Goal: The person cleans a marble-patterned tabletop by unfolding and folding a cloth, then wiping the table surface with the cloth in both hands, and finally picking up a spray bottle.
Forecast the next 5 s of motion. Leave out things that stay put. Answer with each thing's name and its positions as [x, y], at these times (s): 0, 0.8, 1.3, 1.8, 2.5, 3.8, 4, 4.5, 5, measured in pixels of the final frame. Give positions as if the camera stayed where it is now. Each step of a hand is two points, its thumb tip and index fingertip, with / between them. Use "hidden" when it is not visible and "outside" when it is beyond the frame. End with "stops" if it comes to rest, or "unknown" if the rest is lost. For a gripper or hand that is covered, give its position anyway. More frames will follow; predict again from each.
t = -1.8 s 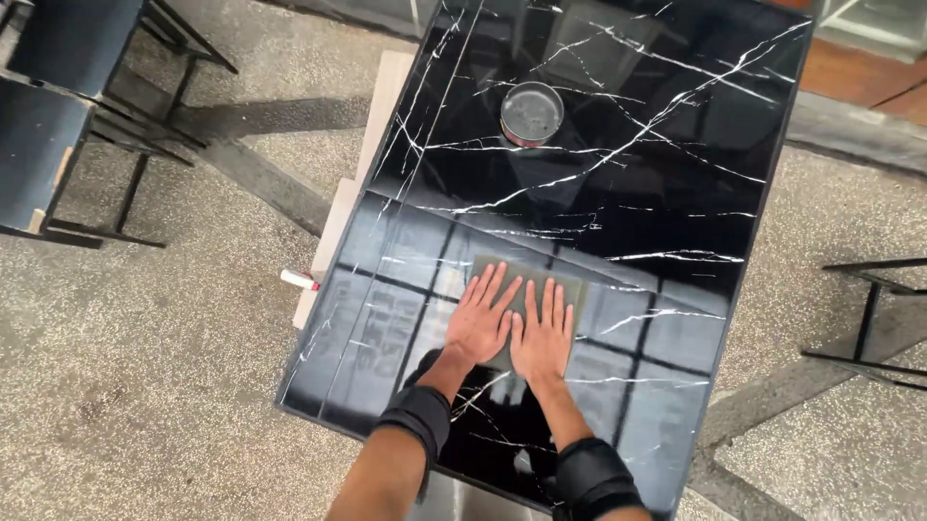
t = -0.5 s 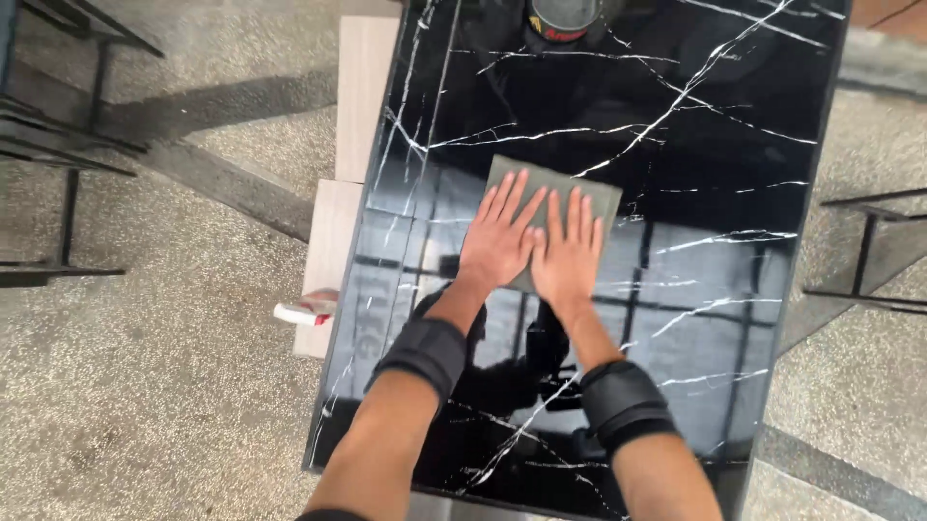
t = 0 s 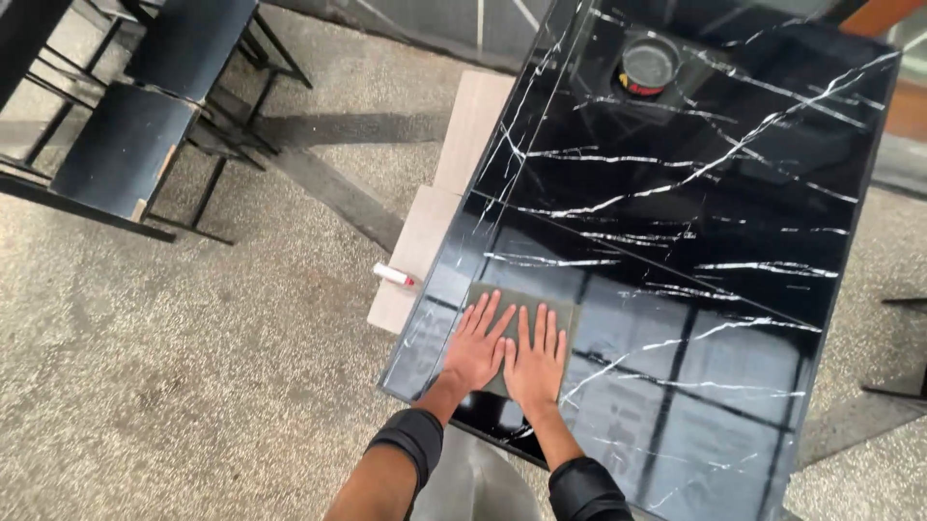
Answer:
grey-green folded cloth: [516, 342] [503, 223] [525, 150] [536, 146] [488, 161] [556, 128] [553, 133] [626, 159] [655, 169]
left hand: [504, 340]/[512, 304] [493, 223]/[501, 192] [519, 149]/[529, 121] [534, 144]/[548, 115] [482, 150]/[512, 136] [551, 127]/[583, 127] [552, 130]/[582, 132] [626, 153]/[656, 154] [658, 165]/[687, 170]
right hand: [510, 341]/[525, 308] [496, 222]/[511, 195] [521, 147]/[538, 121] [535, 142]/[554, 122] [481, 161]/[514, 160] [554, 125]/[583, 135] [554, 128]/[583, 138] [625, 155]/[651, 165] [657, 167]/[683, 179]

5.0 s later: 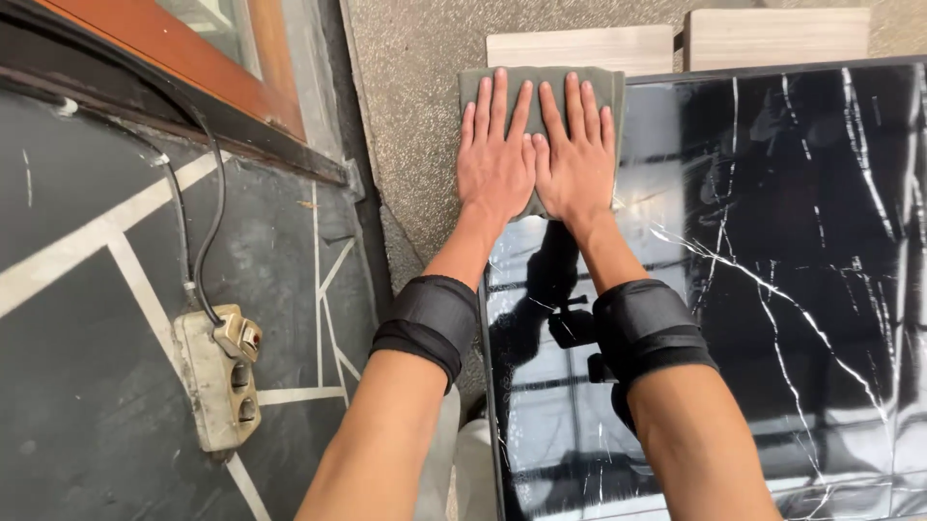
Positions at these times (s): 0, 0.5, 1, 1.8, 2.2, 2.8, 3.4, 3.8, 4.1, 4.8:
grey-green folded cloth: [540, 137] [522, 281] [525, 426] [669, 96] [687, 81] [548, 416] [627, 449] [747, 304] [768, 255] outside
round black ashtray tin: [693, 440] [693, 440] [693, 440] [693, 440] [693, 440] [693, 440] [778, 468] [902, 249] outside outside
left hand: [531, 134]/[525, 78] [510, 281]/[505, 228] [518, 429]/[511, 384] [658, 96]/[675, 36] [672, 78]/[700, 22] [535, 412]/[556, 362] [614, 442]/[651, 401] [734, 301]/[769, 252] [758, 253]/[794, 206] [578, 520]/[603, 482]
right hand: [539, 136]/[548, 83] [515, 283]/[529, 233] [526, 433]/[535, 390] [663, 98]/[692, 47] [673, 82]/[714, 39] [541, 416]/[578, 373] [617, 445]/[661, 413] [741, 303]/[781, 266] [755, 263]/[800, 228] outside/[622, 486]

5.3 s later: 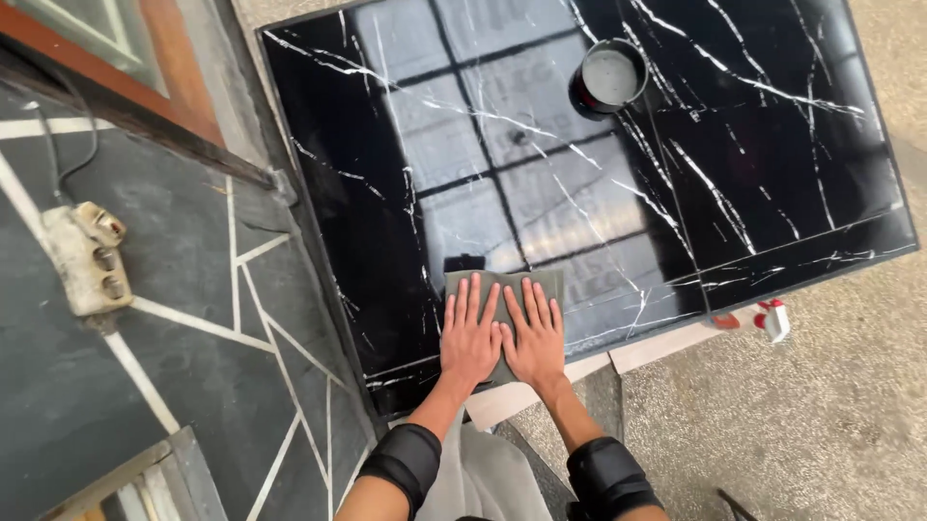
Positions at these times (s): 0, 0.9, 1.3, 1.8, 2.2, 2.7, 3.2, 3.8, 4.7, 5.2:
grey-green folded cloth: [503, 323] [531, 294] [560, 310] [559, 311] [663, 295] [716, 253] [709, 164] [667, 47] [589, 20] [538, 74]
round black ashtray tin: [611, 77] [611, 77] [611, 77] [611, 77] [611, 77] [611, 77] [611, 77] [611, 77] [611, 77] [463, 139]
left hand: [498, 326]/[495, 286] [533, 302]/[520, 267] [562, 328]/[558, 291] [565, 334]/[558, 299] [674, 316]/[672, 282] [746, 264]/[748, 224] [745, 172]/[737, 132] [692, 43]/[662, 13] [631, 3]/[592, 17] [563, 78]/[539, 113]
right hand: [503, 324]/[509, 288] [540, 302]/[538, 268] [567, 324]/[574, 288] [572, 334]/[573, 297] [681, 316]/[687, 279] [751, 263]/[756, 222] [742, 169]/[740, 131] [695, 39]/[674, 5] [618, 6]/[580, 13] [557, 64]/[527, 92]

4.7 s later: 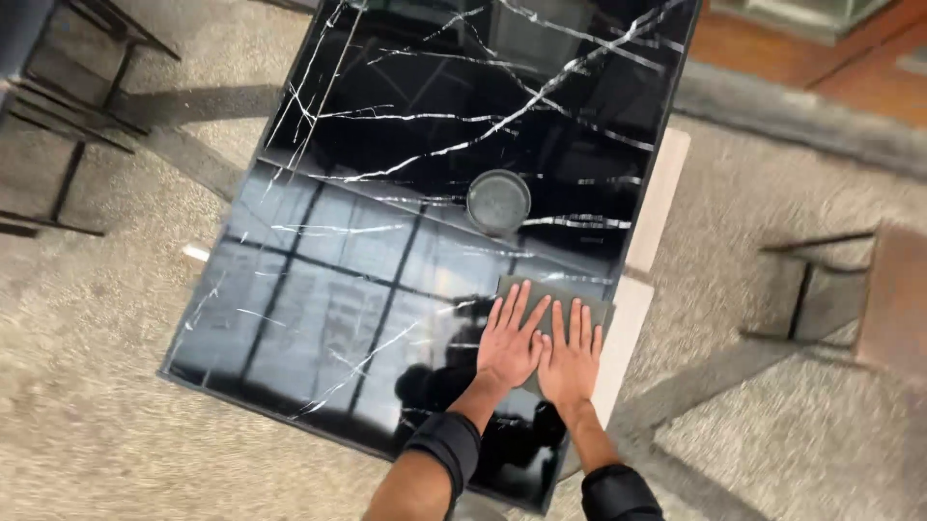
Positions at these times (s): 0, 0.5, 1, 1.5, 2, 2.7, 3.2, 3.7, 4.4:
grey-green folded cloth: [550, 330] [533, 257] [519, 213] [522, 297] [506, 381] [372, 358] [325, 344] [363, 340] [363, 340]
round black ashtray tin: [498, 203] [518, 170] [490, 132] [506, 137] stops
spray bottle with white and red nozzle: [196, 253] [196, 253] [196, 253] [196, 253] [196, 253] [196, 253] [233, 210] [98, 292] outside
left hand: [542, 338]/[549, 300] [518, 247]/[503, 212] [513, 205]/[491, 174] [517, 300]/[519, 261] [489, 400]/[497, 360] [295, 338]/[314, 310] [240, 223]/[257, 212] [134, 302]/[142, 280] outside
right hand: [546, 337]/[558, 303] [530, 254]/[524, 217] [517, 205]/[503, 171] [524, 301]/[534, 264] [498, 393]/[516, 358] [340, 354]/[361, 321] [291, 328]/[315, 300] [246, 365]/[284, 331] outside

